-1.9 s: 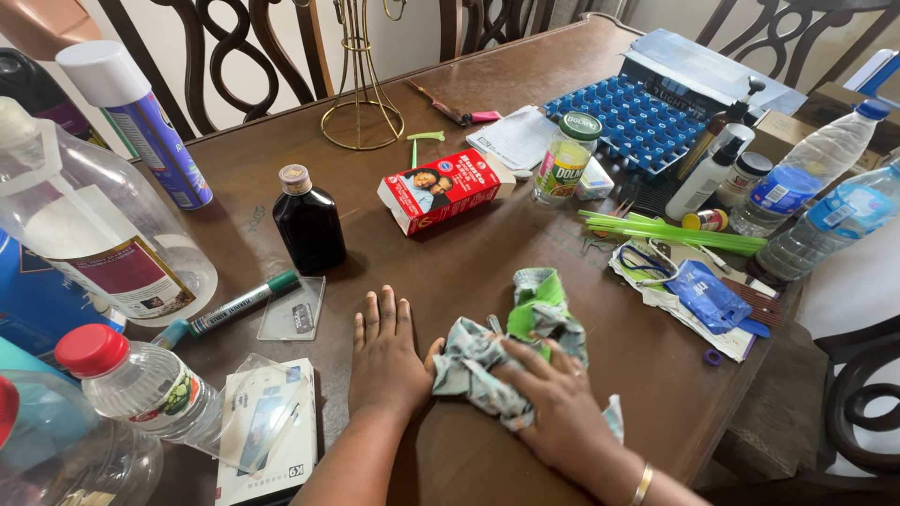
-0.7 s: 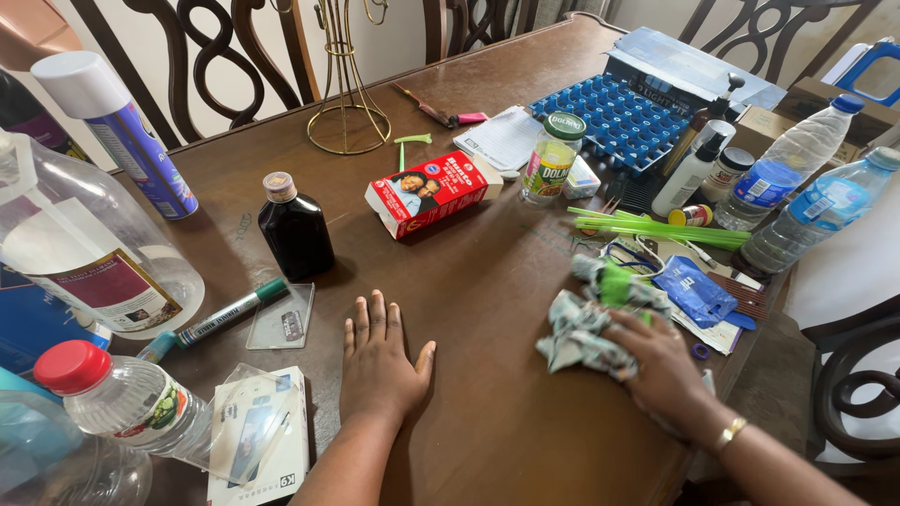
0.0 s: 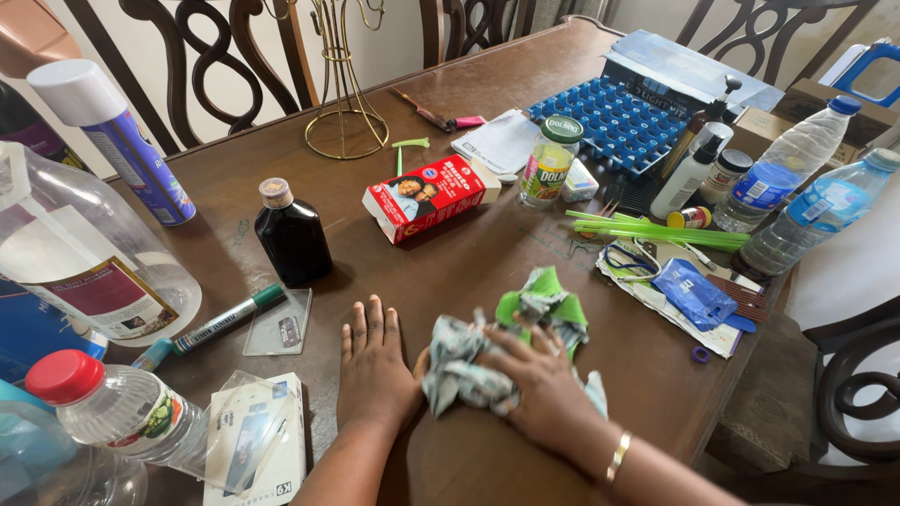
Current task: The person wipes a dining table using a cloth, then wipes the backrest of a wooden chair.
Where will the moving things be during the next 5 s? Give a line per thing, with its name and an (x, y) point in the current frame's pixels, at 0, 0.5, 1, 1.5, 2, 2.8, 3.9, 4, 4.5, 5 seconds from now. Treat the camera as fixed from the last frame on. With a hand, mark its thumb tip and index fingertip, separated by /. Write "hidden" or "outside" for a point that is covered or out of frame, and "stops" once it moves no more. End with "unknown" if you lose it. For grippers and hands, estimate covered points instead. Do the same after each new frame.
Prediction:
grey and green patterned cloth: (499, 351) (549, 277) (422, 311) (500, 264) (522, 341) (523, 342) (518, 342) (519, 341) (579, 283) (622, 342)
right hand: (498, 407)/(477, 364) (558, 300)/(547, 260) (413, 346)/(398, 298) (501, 275)/(492, 244) (528, 408)/(500, 350) (526, 405)/(503, 345) (530, 403)/(503, 345) (529, 397)/(506, 346) (602, 318)/(588, 270) (672, 383)/(612, 345)

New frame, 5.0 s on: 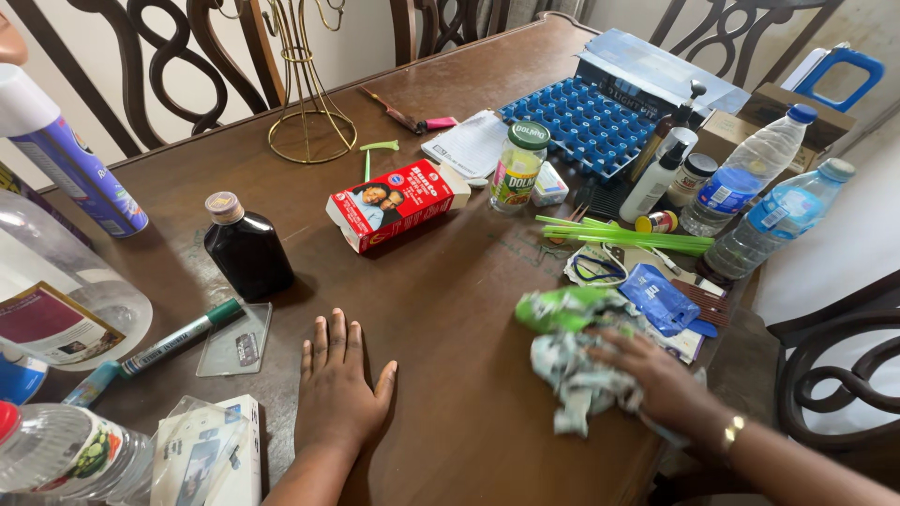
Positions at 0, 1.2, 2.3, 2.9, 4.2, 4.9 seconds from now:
grey and green patterned cloth: (588, 351) (561, 329) outside outside outside outside
left hand: (390, 363)/(349, 317) (386, 364)/(347, 318) outside outside outside outside
right hand: (635, 391)/(578, 355) (595, 312)/(585, 311) outside outside outside outside

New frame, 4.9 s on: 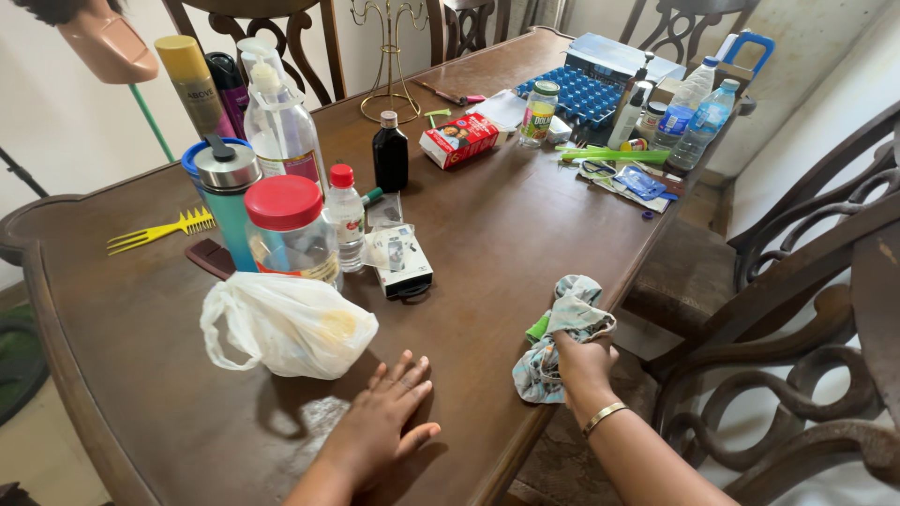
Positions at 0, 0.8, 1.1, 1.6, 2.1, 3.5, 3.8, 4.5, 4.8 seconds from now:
grey and green patterned cloth: (560, 337) (541, 334) (529, 333) (465, 373) (439, 401) outside outside (424, 504) (412, 492)
left hand: (437, 430)/(426, 383) (420, 456)/(421, 390) (425, 435)/(428, 388) (397, 392)/(424, 380) (305, 456)/(326, 439) (84, 299)/(53, 286) (108, 297)/(83, 292) (110, 296)/(82, 284) (97, 301)/(64, 274)
right hand: (555, 327)/(578, 321) (530, 354)/(553, 324) (519, 357)/(550, 325) (454, 394)/(490, 365) (422, 425)/(470, 396) outside outside (379, 505)/outside (367, 498)/(441, 499)

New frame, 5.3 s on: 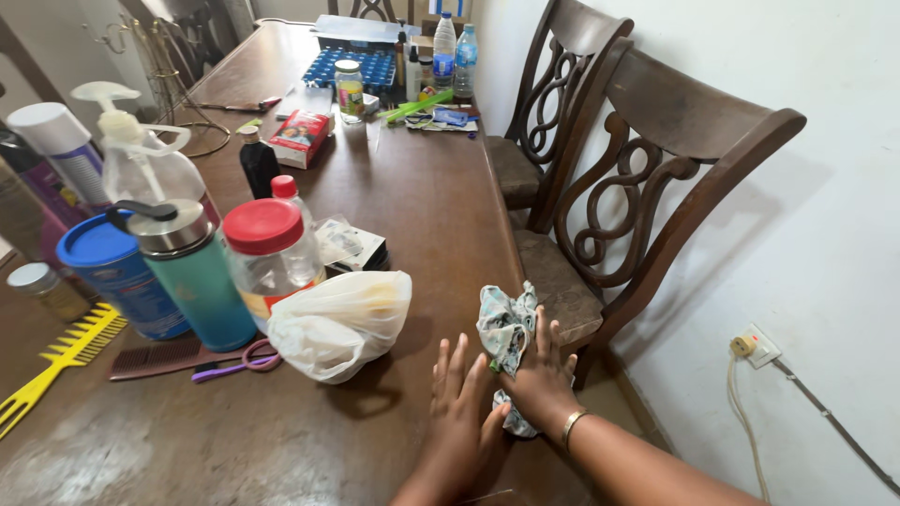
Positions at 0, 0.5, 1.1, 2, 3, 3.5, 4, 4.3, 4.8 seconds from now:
grey and green patterned cloth: (509, 337) (497, 300) (491, 259) (525, 223) (602, 134) (683, 138) (713, 118) (705, 103) (694, 93)
left hand: (503, 408)/(481, 361) (489, 398)/(454, 349) (493, 270)/(455, 257) (473, 245)/(442, 238) (602, 125)/(608, 125) (684, 127)/(646, 135) (757, 103)/(748, 90) (748, 98)/(739, 88) (753, 88)/(743, 89)
right hand: (494, 371)/(518, 321) (489, 324)/(502, 280) (488, 277)/(497, 245) (530, 214)/(520, 215) (614, 126)/(609, 126) (723, 100)/(726, 93) (763, 93)/(756, 87) (763, 91)/(764, 74) (766, 63)/(770, 58)

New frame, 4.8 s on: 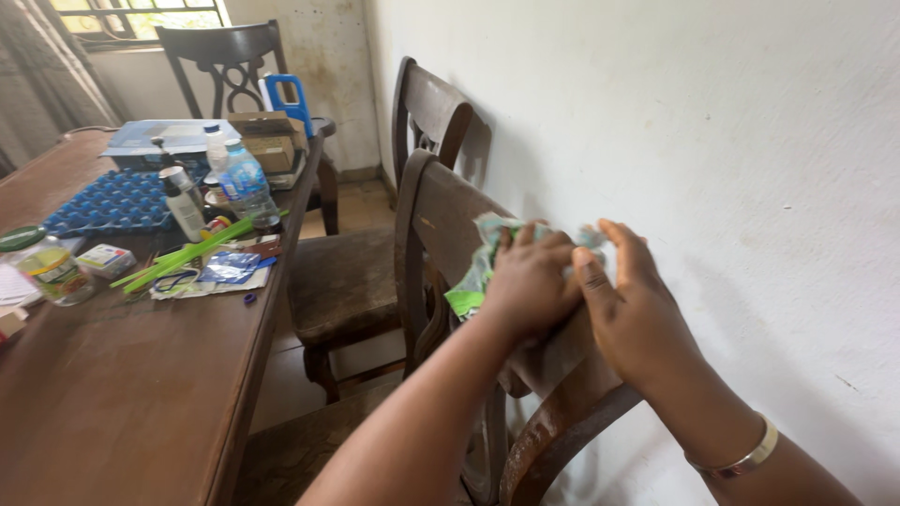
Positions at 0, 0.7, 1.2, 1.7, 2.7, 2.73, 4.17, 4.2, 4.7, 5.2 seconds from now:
grey and green patterned cloth: (503, 264) (477, 229) (514, 316) (474, 225) (513, 322) (508, 333) (508, 334) (512, 333) (439, 260) (439, 325)
left hand: (591, 263)/(586, 251) (510, 220)/(489, 205) (592, 298)/(578, 272) (521, 206)/(475, 181) (590, 307)/(593, 287) (596, 324)/(600, 302) (558, 330)/(531, 329) (561, 329)/(532, 322) (466, 237)/(443, 232) (468, 292)/(462, 306)
right hand: (581, 253)/(604, 221) (567, 256)/(585, 243) (578, 242)/(593, 229) (576, 262)/(590, 251) (608, 252)/(599, 240) (610, 252)/(599, 240) (575, 267)/(581, 247) (577, 267)/(584, 248) (585, 279)/(590, 266) (573, 270)/(587, 255)

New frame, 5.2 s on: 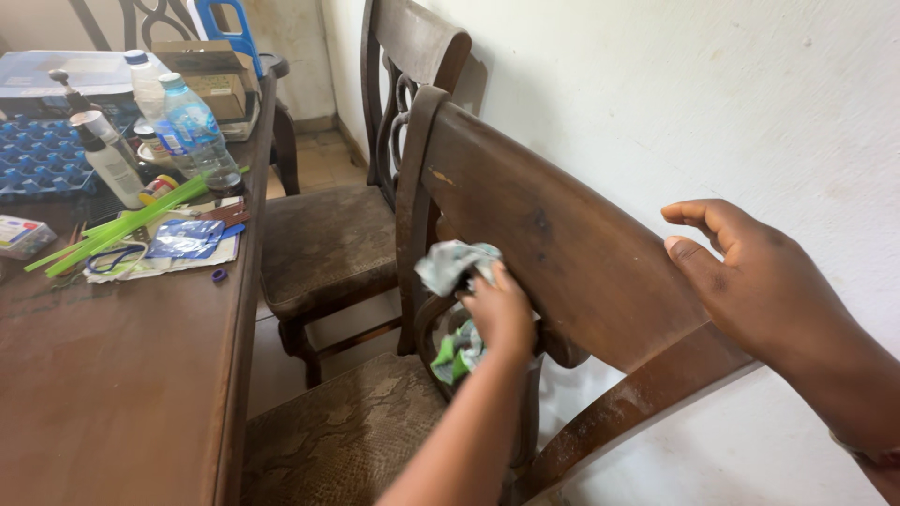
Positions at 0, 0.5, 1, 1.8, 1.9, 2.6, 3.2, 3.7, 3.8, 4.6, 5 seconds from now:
grey and green patterned cloth: (461, 298) (606, 284) (776, 228) (629, 307) (608, 281) (596, 285) (486, 155) (516, 277) (536, 307) (514, 391) (501, 385)
left hand: (497, 261)/(485, 275) (666, 227)/(605, 225) (714, 228)/(679, 192) (712, 277)/(702, 218) (643, 228)/(638, 204) (656, 258)/(650, 217) (499, 140)/(466, 127) (537, 276)/(526, 266) (567, 320)/(558, 302) (531, 374)/(500, 378) (498, 368)/(492, 369)
right hand: (673, 239)/(679, 218) (676, 294)/(665, 186) (804, 190)/(800, 180) (728, 267)/(722, 207) (745, 272)/(748, 206) (742, 280)/(741, 217) (728, 277)/(711, 253) (721, 275)/(719, 239) (719, 283)/(725, 242) (685, 292)/(699, 256) (633, 311)/(669, 257)

